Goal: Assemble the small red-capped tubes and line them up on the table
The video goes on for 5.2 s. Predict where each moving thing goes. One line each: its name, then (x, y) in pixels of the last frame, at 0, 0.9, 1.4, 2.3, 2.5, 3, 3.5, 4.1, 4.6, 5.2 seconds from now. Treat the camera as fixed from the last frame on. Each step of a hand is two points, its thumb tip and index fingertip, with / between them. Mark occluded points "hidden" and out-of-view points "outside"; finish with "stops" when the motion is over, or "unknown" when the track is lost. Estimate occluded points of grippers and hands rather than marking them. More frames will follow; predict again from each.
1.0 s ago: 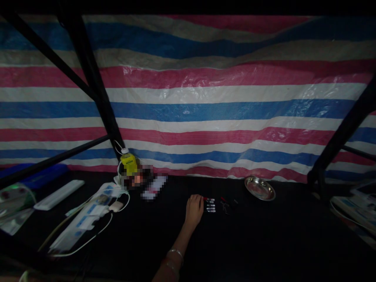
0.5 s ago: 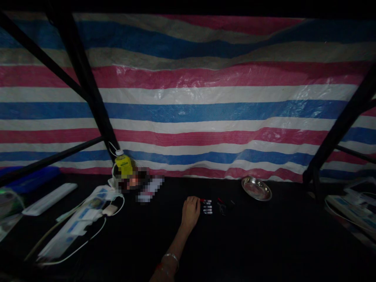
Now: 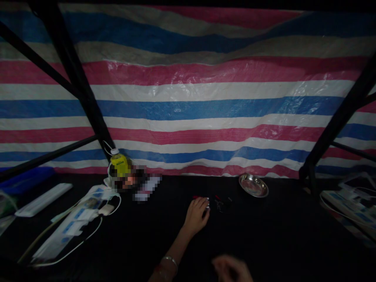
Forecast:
left hand: (208, 210)/(211, 203) (215, 216)/(222, 212) (214, 212)/(218, 211) (217, 217)/(221, 214) (218, 217)/(221, 214) (219, 218)/(219, 218) (217, 216)/(219, 216) (218, 216)/(220, 211) (217, 214)/(217, 215) (206, 214)/(205, 210)

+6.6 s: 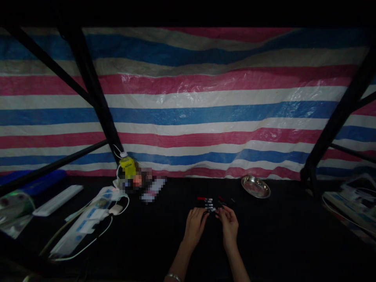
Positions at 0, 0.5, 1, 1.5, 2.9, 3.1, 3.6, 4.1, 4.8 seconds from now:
left hand: (206, 214)/(209, 212) (205, 214)/(208, 212) (204, 214)/(207, 211) (203, 213)/(205, 210) (196, 207)/(197, 217) (195, 207)/(198, 212) (194, 208)/(195, 212) (194, 207)/(193, 210) (199, 207)/(199, 206)
right hand: (221, 208)/(223, 207) (221, 204)/(223, 202) (215, 203)/(217, 202) (212, 203)/(212, 203) (211, 213)/(211, 210) (211, 214)/(210, 210) (212, 216)/(209, 212) (213, 214)/(210, 211) (225, 214)/(225, 207)

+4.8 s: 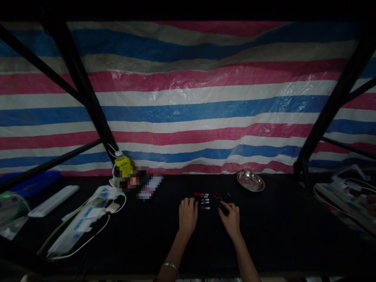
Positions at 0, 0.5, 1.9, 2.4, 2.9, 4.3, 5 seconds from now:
small black clip piece: (220, 208) (224, 202) (220, 207) (223, 209) (222, 208) (212, 201) (213, 201)
left hand: (196, 203)/(196, 202) (219, 214)/(226, 205) (215, 214)/(221, 206) (219, 215)/(223, 208) (219, 214)/(224, 211) (194, 207)/(192, 201) (194, 209)/(192, 202)
right hand: (221, 209)/(221, 202) (230, 204)/(229, 197) (223, 211)/(222, 205) (226, 208)/(224, 201) (223, 207)/(222, 202) (213, 201)/(213, 198) (214, 201)/(213, 198)

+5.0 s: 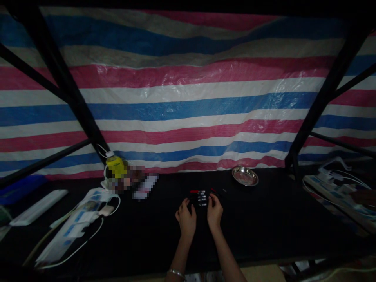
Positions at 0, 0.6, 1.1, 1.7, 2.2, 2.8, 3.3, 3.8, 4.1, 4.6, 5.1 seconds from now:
left hand: (190, 206)/(189, 200) (191, 205)/(191, 200) (195, 205)/(195, 200) (200, 209)/(201, 205) (199, 207)/(199, 202) (191, 200)/(193, 201) (188, 197)/(189, 200) stops
right hand: (210, 198)/(209, 195) (208, 199)/(207, 194) (208, 201)/(205, 197) (207, 201)/(209, 195) (209, 200)/(208, 198) (207, 195)/(205, 195) (203, 201)/(203, 199) (203, 201)/(204, 198) (205, 201)/(203, 198) (207, 202)/(203, 199) (216, 196)/(213, 193)

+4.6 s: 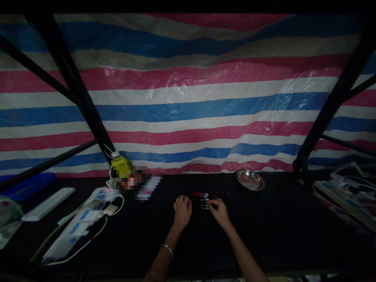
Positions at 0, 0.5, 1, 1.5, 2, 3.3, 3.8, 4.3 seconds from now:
right hand: (210, 205)/(207, 202) (219, 199)/(216, 196) (224, 199)/(222, 191) (221, 201)/(217, 197) (219, 200)/(218, 199) (235, 195)/(232, 192) stops

